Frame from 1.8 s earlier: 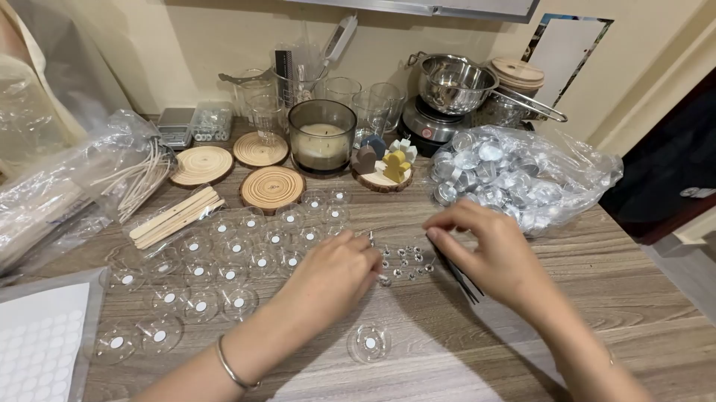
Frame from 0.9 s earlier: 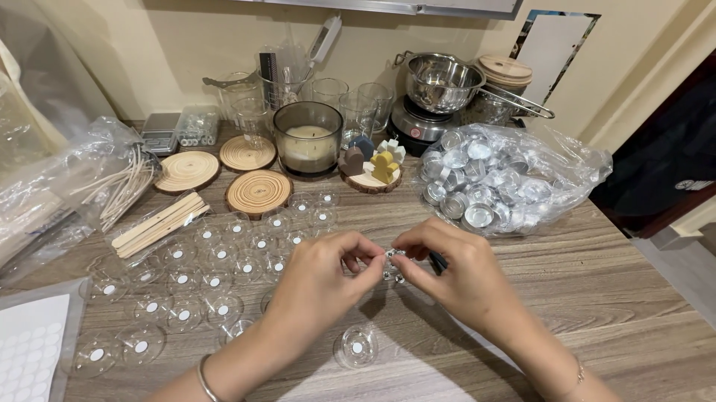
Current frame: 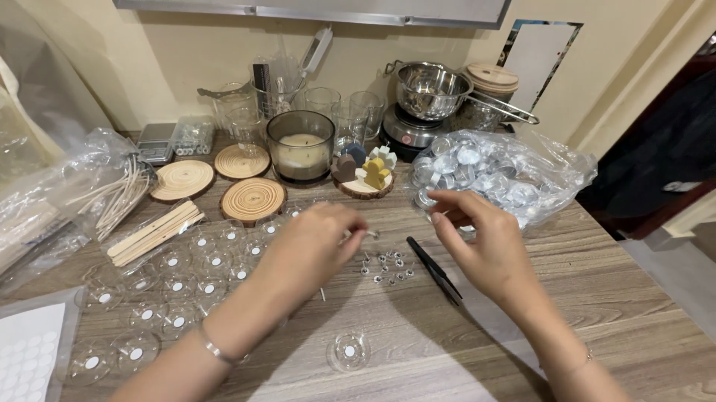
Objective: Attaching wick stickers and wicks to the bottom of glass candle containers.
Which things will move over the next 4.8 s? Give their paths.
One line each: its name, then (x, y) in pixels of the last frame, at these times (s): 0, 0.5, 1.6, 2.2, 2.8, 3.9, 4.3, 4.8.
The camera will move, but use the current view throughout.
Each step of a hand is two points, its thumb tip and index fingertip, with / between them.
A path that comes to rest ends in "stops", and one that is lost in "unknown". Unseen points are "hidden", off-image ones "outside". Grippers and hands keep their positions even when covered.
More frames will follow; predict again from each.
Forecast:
short white wick with metal base: (370, 233) (383, 242) (374, 239) (379, 243) stops
short white wick with metal base: hidden hidden hidden (352, 250) (395, 209) (397, 219) (395, 225) (400, 214)
left hand: (362, 236)/(363, 229) (368, 228)/(373, 231) (357, 246)/(365, 241) (351, 246)/(354, 241) (390, 214)/(395, 215) (391, 227)/(388, 211) (390, 228)/(388, 218) (393, 224)/(386, 191)
right hand: (436, 218)/(429, 198) (411, 250)/(406, 239) (378, 233)/(381, 231) (399, 220)/(402, 220) (396, 229)/(399, 215) (407, 227)/(402, 224) (401, 230)/(402, 224) (412, 216)/(407, 212)

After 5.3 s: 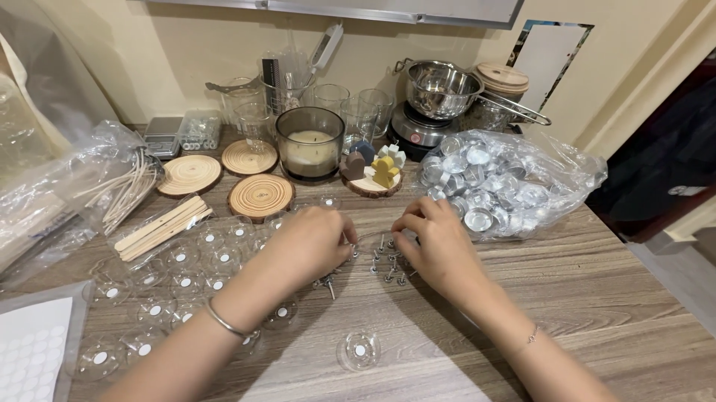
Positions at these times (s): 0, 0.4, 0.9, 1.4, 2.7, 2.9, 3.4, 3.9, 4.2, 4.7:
short white wick with metal base: hidden hidden (360, 233) (366, 247) (389, 226) (396, 219) (396, 219) (396, 218) (393, 217) (371, 244)
left hand: (345, 249)/(347, 245) (342, 257)/(345, 245) (356, 237)/(351, 239) (359, 254)/(356, 255) (387, 228)/(385, 222) (393, 223)/(394, 211) (393, 223)/(392, 212) (394, 226)/(390, 218) (386, 218)/(384, 212) (358, 237)/(364, 233)
right hand: (398, 237)/(398, 229) (407, 233)/(405, 223) (393, 241)/(390, 236) (370, 261)/(368, 238) (396, 234)/(386, 216) (404, 227)/(402, 208) (404, 226)/(397, 210) (404, 227)/(395, 212) (408, 224)/(402, 211) (427, 216)/(421, 204)

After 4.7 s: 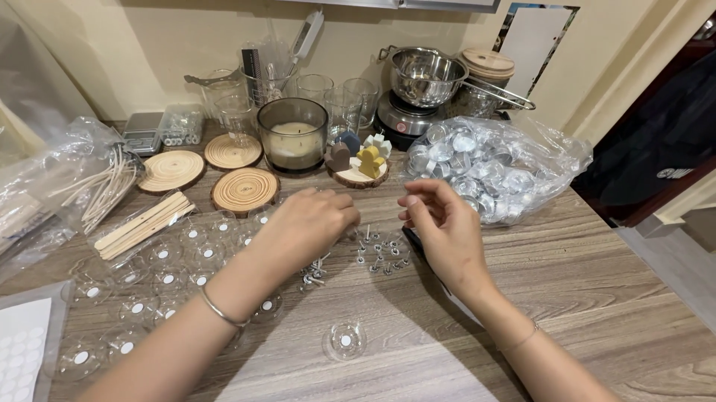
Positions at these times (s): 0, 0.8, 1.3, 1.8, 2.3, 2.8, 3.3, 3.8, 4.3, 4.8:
short white wick with metal base: hidden hidden hidden (421, 347) (420, 349) (390, 212) (386, 204) (384, 208) (382, 209) (399, 217)
left hand: (342, 224)/(349, 220) (331, 237)/(317, 230) (333, 228)/(318, 240) (365, 207)/(368, 214) (411, 337)/(414, 336) (377, 223)/(378, 225) (378, 216)/(370, 212) (377, 216)/(375, 204) (375, 210)/(374, 202) (345, 224)/(342, 208)
right hand: (411, 201)/(405, 189) (404, 206)/(397, 193) (398, 209)/(390, 199) (383, 219)/(375, 212) (408, 204)/(400, 197) (401, 205)/(390, 196) (391, 212)/(388, 195) (391, 215)/(385, 197) (386, 218)/(384, 203) (401, 218)/(403, 216)

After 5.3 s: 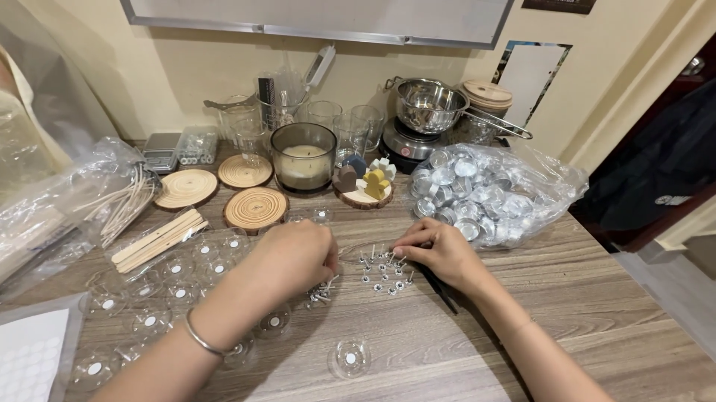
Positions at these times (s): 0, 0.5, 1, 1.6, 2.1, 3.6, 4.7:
left hand: (322, 274)/(325, 271) (334, 268)/(326, 264) (371, 224)/(380, 230) (368, 223)/(377, 227) (372, 223)/(371, 228) (327, 252)/(325, 255) (387, 256)/(383, 225)
right hand: (397, 253)/(394, 250) (415, 225)/(414, 226) (387, 242)/(376, 235) (401, 228)/(395, 218) (399, 234)/(388, 223) (425, 221)/(414, 213) (398, 233)/(385, 231)

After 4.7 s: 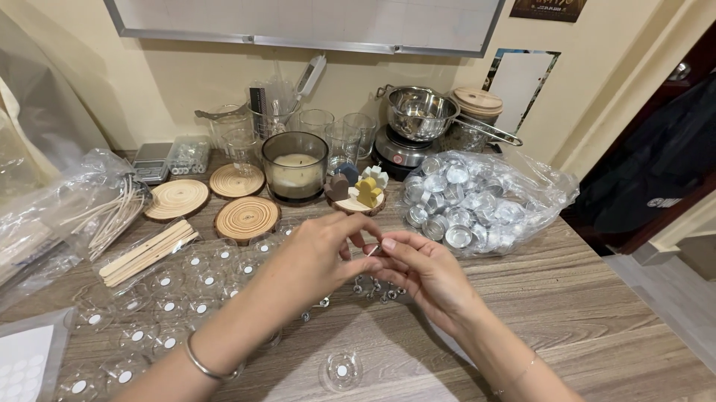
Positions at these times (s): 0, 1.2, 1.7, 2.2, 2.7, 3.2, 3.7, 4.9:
short white wick with metal base: (375, 249) (378, 238) (375, 244) (393, 235) (388, 259) hidden hidden hidden
short white wick with metal base: hidden hidden hidden hidden hidden hidden (357, 257) (381, 236)
left hand: (381, 265)/(377, 233) (371, 239)/(367, 232) (368, 247)/(366, 241) (349, 253)/(349, 249) (316, 284)/(318, 283) (312, 278)/(312, 280) (353, 250)/(350, 257) (374, 241)/(375, 232)
right hand: (393, 240)/(380, 239) (394, 238)/(381, 231) (376, 255)/(374, 243) (396, 241)/(394, 234) (392, 253)/(390, 248) (403, 243)/(401, 237) (409, 273)/(420, 262) (391, 243)/(385, 229)

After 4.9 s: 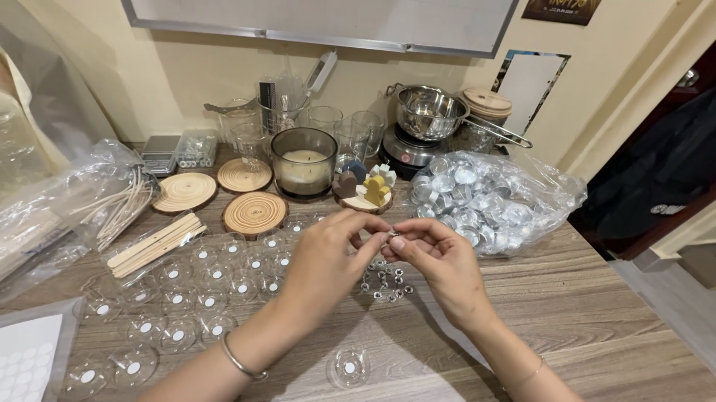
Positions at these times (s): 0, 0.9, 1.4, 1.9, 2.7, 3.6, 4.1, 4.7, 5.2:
short white wick with metal base: (390, 234) (360, 235) (363, 255) hidden hidden hidden hidden hidden hidden
short white wick with metal base: hidden hidden hidden hidden (340, 260) (384, 247) (382, 245) (386, 246) (392, 244)
left hand: (384, 238)/(385, 230) (351, 227)/(357, 211) (345, 246)/(356, 239) (321, 270)/(323, 269) (320, 264)/(326, 263) (377, 242)/(382, 242) (373, 238)/(379, 239) (374, 243)/(374, 240) (379, 248)/(376, 236)
right hand: (401, 242)/(394, 228) (412, 233)/(410, 215) (414, 232)/(411, 226) (410, 236)/(407, 230) (390, 255)/(385, 251) (382, 264)/(387, 244) (386, 259)/(385, 245) (389, 258)/(391, 236) (397, 252)/(394, 248)

